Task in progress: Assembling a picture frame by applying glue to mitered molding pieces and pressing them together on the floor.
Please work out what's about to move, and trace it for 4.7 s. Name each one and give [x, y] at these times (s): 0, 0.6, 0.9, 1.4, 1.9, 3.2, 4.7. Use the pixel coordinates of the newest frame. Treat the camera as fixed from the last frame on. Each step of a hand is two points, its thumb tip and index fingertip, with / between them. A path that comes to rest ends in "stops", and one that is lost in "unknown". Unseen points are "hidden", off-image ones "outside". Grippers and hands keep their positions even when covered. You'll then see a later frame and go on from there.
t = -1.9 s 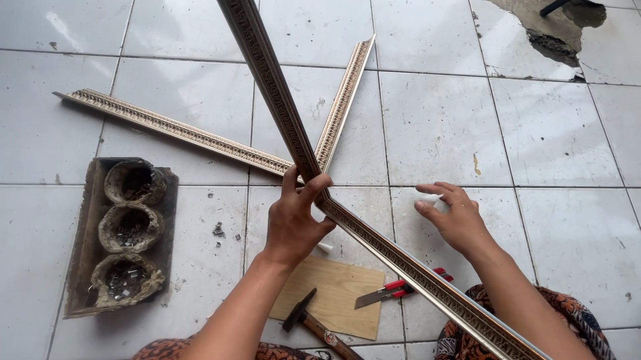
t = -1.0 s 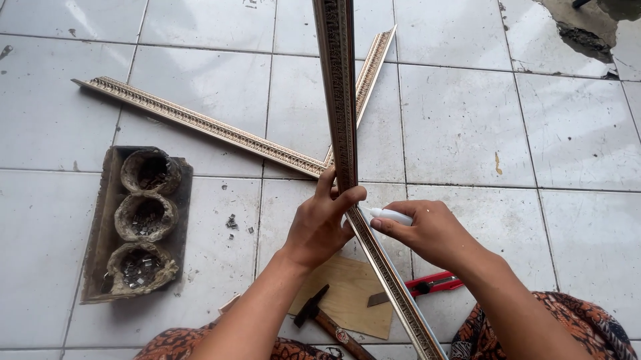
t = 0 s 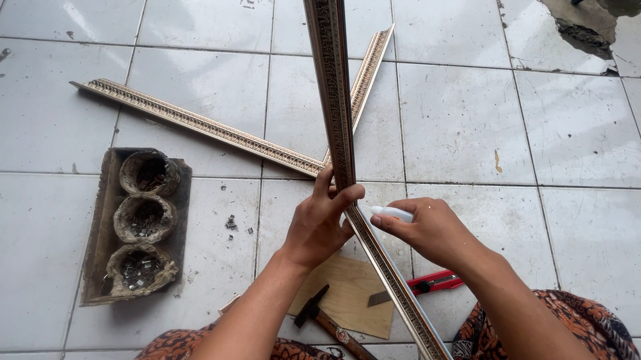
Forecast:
L-shaped ornate gold frame half: [348, 204] [347, 204] [348, 204] [348, 203] [347, 199] [368, 210] [366, 211]
small white glue bottle: [394, 214] [392, 213] [393, 213] [395, 212] [449, 185] hidden hidden
left hand: [351, 213]/[362, 195] [353, 212]/[362, 195] [352, 213]/[362, 194] [354, 214]/[363, 194] [353, 212]/[360, 191] [351, 181]/[332, 153] [346, 179]/[330, 149]
right hand: [381, 220]/[384, 219] [378, 220]/[383, 222] [379, 220]/[383, 225] [381, 217]/[385, 220] [439, 194]/[442, 180] [424, 180]/[410, 173] [418, 179]/[405, 173]

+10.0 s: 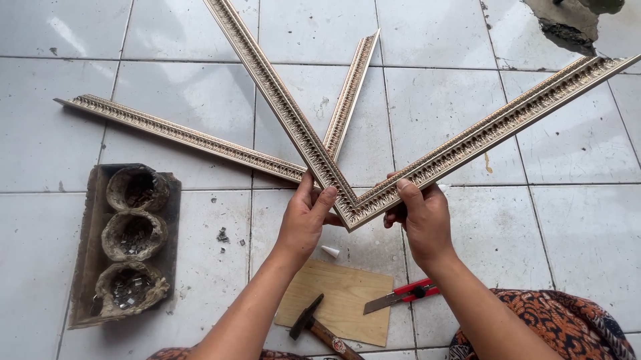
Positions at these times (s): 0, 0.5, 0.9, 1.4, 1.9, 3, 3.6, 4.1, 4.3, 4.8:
L-shaped ornate gold frame half: [352, 214] [343, 203] [318, 185] [327, 185] [322, 195] stops
small white glue bottle: [442, 189] [442, 189] [442, 189] [438, 193] [360, 198] [352, 203] [353, 204] [355, 208] [356, 209] [397, 190]
left hand: [334, 188]/[320, 159] [354, 208]/[350, 166] [334, 183]/[316, 157] [313, 182]/[294, 164] [304, 179]/[282, 177] stops
right hand: [402, 182]/[392, 181] [370, 186]/[375, 175] [363, 187]/[363, 156] [425, 196]/[431, 187] [343, 204]/[350, 196] [340, 209]/[344, 204] [340, 208]/[346, 206] [345, 212]/[349, 210] [347, 214]/[353, 211] [386, 195]/[388, 182]

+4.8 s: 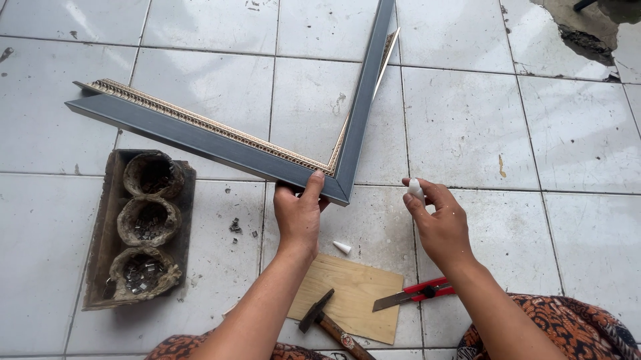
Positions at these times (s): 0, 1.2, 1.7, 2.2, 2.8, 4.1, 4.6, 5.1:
L-shaped ornate gold frame half: [340, 193] [339, 196] [335, 195] [340, 197] [343, 197] [376, 211] [378, 204] [389, 207]
L-shaped ornate gold frame half: [332, 170] [332, 170] [332, 170] [332, 170] [332, 170] [332, 170] [332, 170] [324, 206]
left hand: [324, 175]/[301, 173] [327, 177]/[304, 174] [323, 175]/[301, 173] [327, 177]/[307, 177] [328, 176]/[309, 176] [343, 165]/[348, 151] [339, 172]/[338, 150] [346, 210]/[318, 170]
right hand: [404, 195]/[406, 182] [341, 221]/[338, 188] [345, 230]/[342, 199] [372, 209]/[355, 198] [360, 213]/[378, 232] [424, 191]/[406, 172] [401, 194]/[404, 173] [406, 202]/[410, 181]

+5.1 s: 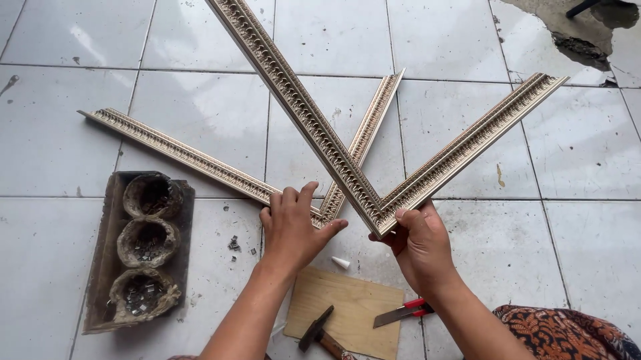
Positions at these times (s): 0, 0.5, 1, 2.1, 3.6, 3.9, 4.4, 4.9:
L-shaped ornate gold frame half: [382, 220] [372, 230] [376, 208] [424, 27] [488, 79] stops
L-shaped ornate gold frame half: [322, 220] [219, 187] [194, 178] [175, 167] [200, 270] stops
small white glue bottle: [418, 210] [418, 210] [418, 210] [418, 210] [458, 265] [494, 256] [490, 258] hidden
left hand: [343, 223]/[315, 185] [266, 192]/[258, 164] [240, 163]/[247, 131] [328, 229]/[333, 207] outside outside outside outside
right hand: [400, 214]/[404, 194] [390, 220]/[381, 201] [394, 191]/[372, 185] [396, 195]/[417, 176] [468, 260]/[464, 258] [499, 239]/[492, 236] [496, 246]/[495, 233] [511, 241]/[487, 278]

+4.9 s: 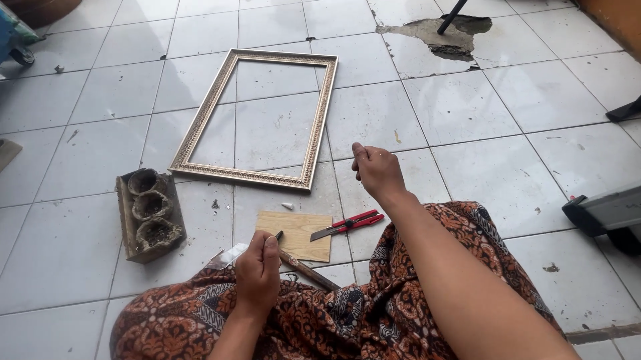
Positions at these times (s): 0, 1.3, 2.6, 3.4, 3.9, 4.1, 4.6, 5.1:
L-shaped ornate gold frame half: [332, 61] [311, 48] hidden hidden hidden hidden hidden hidden
dark tray with three nail cups: [150, 208] [150, 208] [150, 208] [154, 224] [153, 221] stops
left hand: [271, 240]/[279, 253] [302, 195]/[302, 182] [299, 194]/[297, 182] [298, 196]/[294, 182] [299, 192]/[303, 159] [301, 191]/[310, 159] [302, 194]/[302, 158] [302, 189]/[297, 163]
right hand: [357, 145]/[356, 174] [311, 170]/[324, 179] [308, 169]/[321, 180] stops

